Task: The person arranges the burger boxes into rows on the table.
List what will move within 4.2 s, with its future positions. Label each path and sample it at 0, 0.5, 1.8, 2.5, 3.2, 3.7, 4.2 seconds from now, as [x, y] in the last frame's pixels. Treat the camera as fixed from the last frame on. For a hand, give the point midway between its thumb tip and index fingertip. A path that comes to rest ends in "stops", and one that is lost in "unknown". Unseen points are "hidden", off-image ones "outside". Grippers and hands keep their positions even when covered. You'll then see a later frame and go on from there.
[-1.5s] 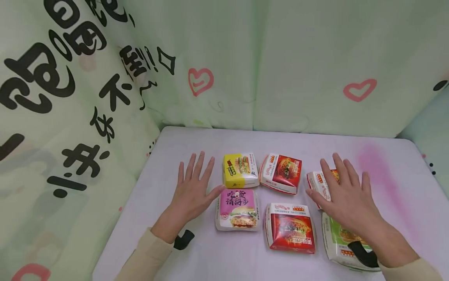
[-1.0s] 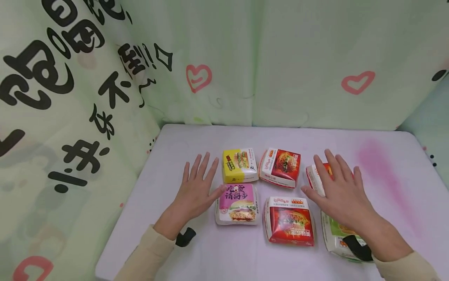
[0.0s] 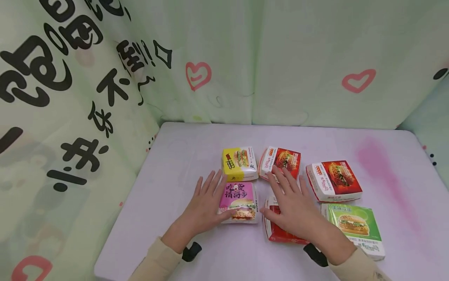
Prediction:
pink burger box: [238, 202] [238, 202] [235, 202] [229, 204] stops
right hand: [269, 191] [254, 202] [243, 203] [239, 205] [243, 211] [269, 207] [289, 207]

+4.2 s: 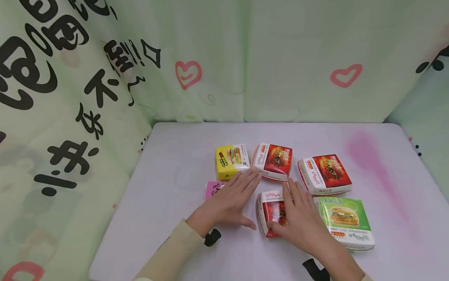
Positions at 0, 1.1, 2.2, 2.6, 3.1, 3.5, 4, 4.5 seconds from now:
left hand: [265, 201] [277, 204] [282, 208] [282, 206] [280, 207] [277, 205] [275, 203] [271, 209]
right hand: [282, 202] [292, 216] [284, 216] [282, 215] [281, 215] [283, 212] [285, 208] [287, 208]

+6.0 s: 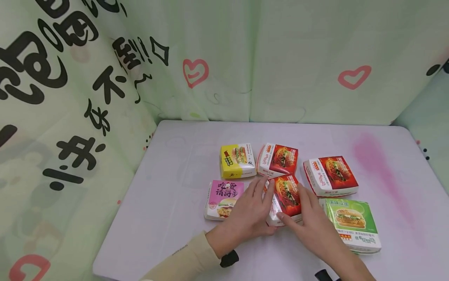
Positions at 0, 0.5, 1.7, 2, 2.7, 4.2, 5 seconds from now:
red and white burger box: [283, 200] [286, 211] [286, 220] [284, 220] [278, 208] [267, 206] [269, 206]
left hand: [282, 203] [283, 215] [285, 214] [284, 213] [283, 208] [269, 209] [270, 210]
right hand: [292, 196] [290, 202] [284, 208] [283, 208] [287, 211] [279, 210] [278, 213]

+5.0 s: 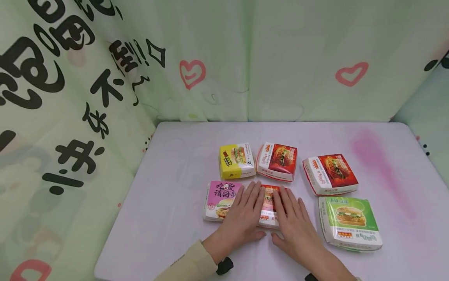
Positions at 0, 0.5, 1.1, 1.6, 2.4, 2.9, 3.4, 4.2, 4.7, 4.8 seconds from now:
green and white burger box: [350, 222] [350, 222] [350, 222] [350, 222] [350, 222] [350, 222] [348, 222] [342, 220] [334, 216] [332, 215]
left hand: [270, 210] [277, 212] [288, 215] [300, 217] [329, 224] [345, 222] [343, 225] [338, 221] [331, 219] [329, 219]
right hand: [278, 213] [290, 209] [306, 209] [324, 215] [352, 227] [353, 223] [347, 222] [347, 221] [333, 216] [332, 216]

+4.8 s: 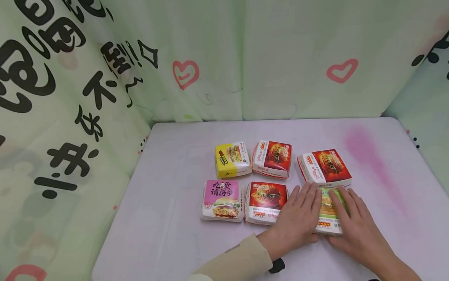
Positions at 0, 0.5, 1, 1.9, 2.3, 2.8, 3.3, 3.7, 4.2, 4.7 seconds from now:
green and white burger box: [328, 210] [321, 207] [317, 206] [315, 209] [308, 209] stops
right hand: [327, 211] [325, 209] [320, 208] [318, 211] [317, 200] [300, 184] [280, 173] [266, 166] [256, 160] [247, 157]

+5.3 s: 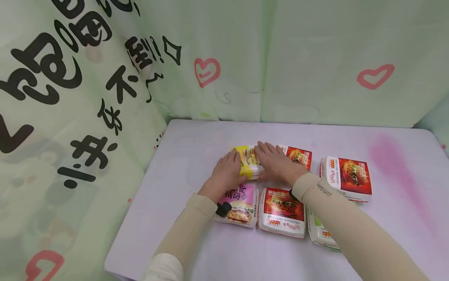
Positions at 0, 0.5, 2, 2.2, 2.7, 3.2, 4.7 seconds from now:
left hand: [248, 163] [247, 164] [244, 154] [244, 155] [249, 160] [253, 151] [252, 158]

